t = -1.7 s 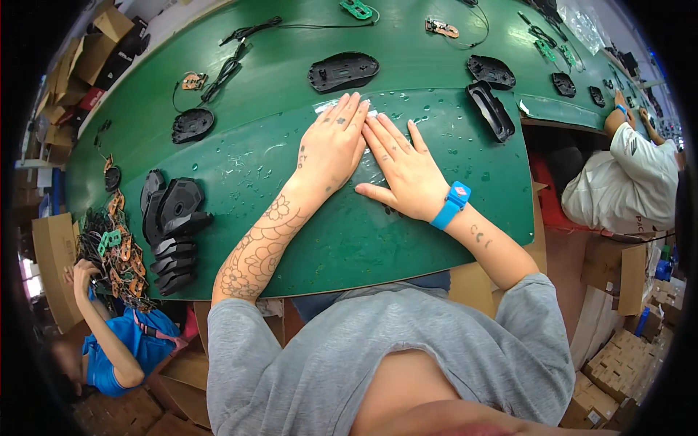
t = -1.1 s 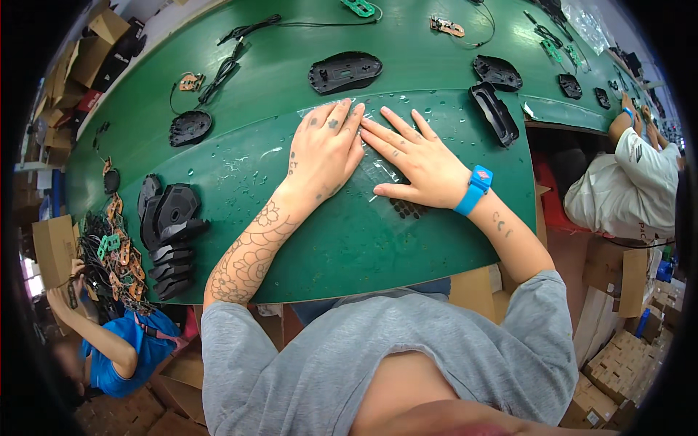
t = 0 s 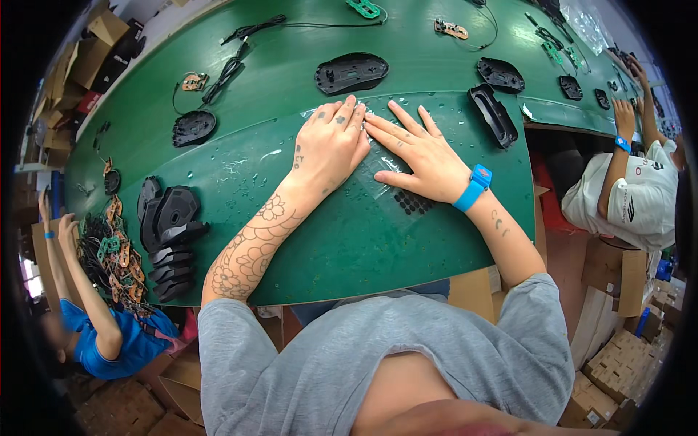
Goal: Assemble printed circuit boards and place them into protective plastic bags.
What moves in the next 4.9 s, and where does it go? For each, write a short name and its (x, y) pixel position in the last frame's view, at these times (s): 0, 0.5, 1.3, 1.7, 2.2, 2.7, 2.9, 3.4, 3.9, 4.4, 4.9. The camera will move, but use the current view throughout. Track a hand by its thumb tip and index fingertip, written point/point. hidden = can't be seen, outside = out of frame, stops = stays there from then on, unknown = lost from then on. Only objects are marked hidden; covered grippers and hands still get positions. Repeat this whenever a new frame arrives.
left hand: (362, 134)/(361, 108) (359, 131)/(361, 107) (362, 131)/(362, 108) (363, 131)/(364, 108) (364, 132)/(367, 107) (365, 138)/(370, 112) (366, 135)/(371, 108) (370, 138)/(373, 110) (377, 141)/(378, 110) (373, 151)/(376, 119) (376, 145)/(377, 112)

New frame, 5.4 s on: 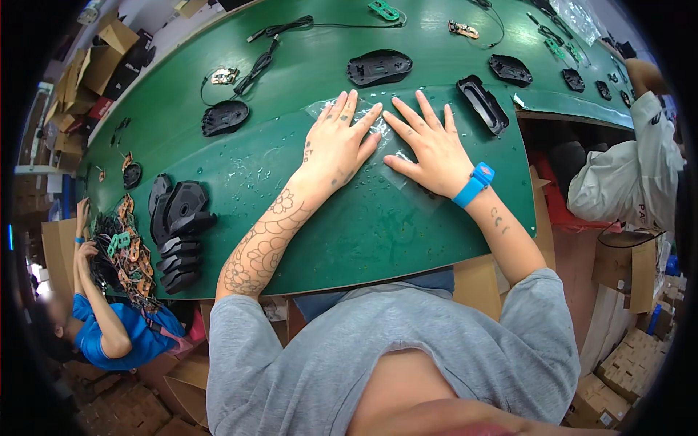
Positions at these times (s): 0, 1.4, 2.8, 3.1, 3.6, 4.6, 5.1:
clear plastic sheet with black oval pads: (384, 153) (364, 157) (371, 158) stops
left hand: (373, 141)/(375, 111) (351, 131)/(354, 108) unknown
right hand: (391, 164)/(388, 118) (354, 171)/(360, 121) (366, 161)/(367, 116) unknown

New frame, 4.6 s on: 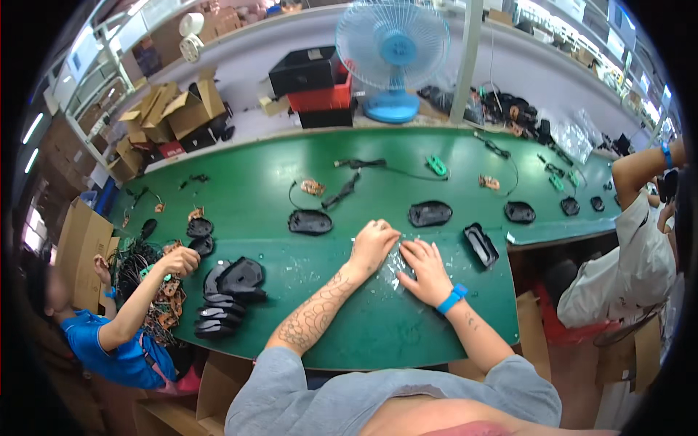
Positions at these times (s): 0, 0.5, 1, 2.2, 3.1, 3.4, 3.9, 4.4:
left hand: (395, 240)/(396, 235) (394, 237)/(393, 234) (393, 237)/(391, 233) (386, 230)/(391, 228) (390, 235)/(397, 219) (391, 240)/(397, 221) (392, 236)/(396, 218) (399, 249)/(403, 226)

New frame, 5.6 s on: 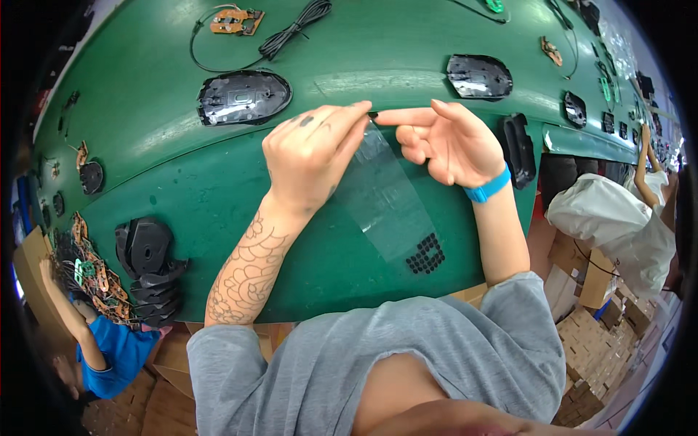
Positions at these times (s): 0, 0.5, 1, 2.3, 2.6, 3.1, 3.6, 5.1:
clear plastic sheet with black oval pads: (384, 198) (384, 198) (366, 204) (350, 202) (341, 203) (367, 204) (369, 199) (374, 154)
left hand: (358, 126)/(362, 112) (346, 134)/(357, 120) (346, 124)/(359, 112) (332, 124)/(353, 126) (333, 118)/(334, 124) (349, 91)/(334, 96) (332, 148)/(323, 111) (375, 186)/(375, 135)
right hand: (434, 96)/(383, 116) (410, 184)/(381, 169) (389, 229)/(370, 218) (374, 230)/(357, 215) (367, 223)/(352, 211) (376, 201)/(357, 188) (383, 173)/(367, 157) (393, 135)/(389, 101)

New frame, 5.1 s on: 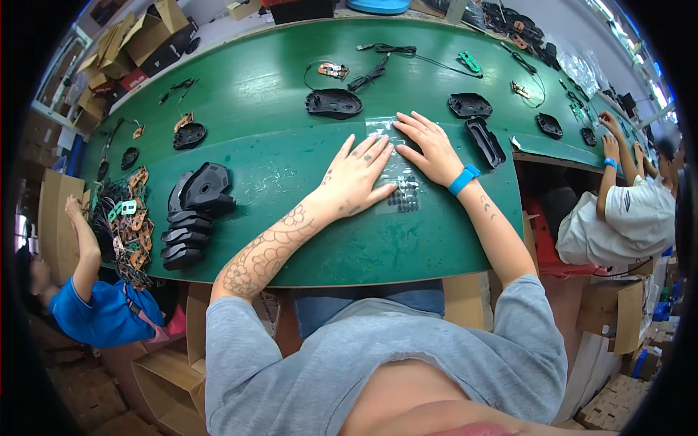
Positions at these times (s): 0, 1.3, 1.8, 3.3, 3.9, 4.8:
clear plastic sheet with black oval pads: (392, 166) (396, 174) (387, 172) (402, 154) stops
left hand: (392, 177)/(390, 141) (390, 164)/(389, 127) (389, 169)/(392, 134) (399, 164)/(400, 125) (395, 145)/(396, 110) (207, 87)/(201, 90)
right hand: (403, 150)/(399, 126) (405, 157)/(399, 131) (413, 150)/(408, 128) (415, 156)/(409, 143) (416, 159)/(416, 148) (410, 157)/(412, 149)

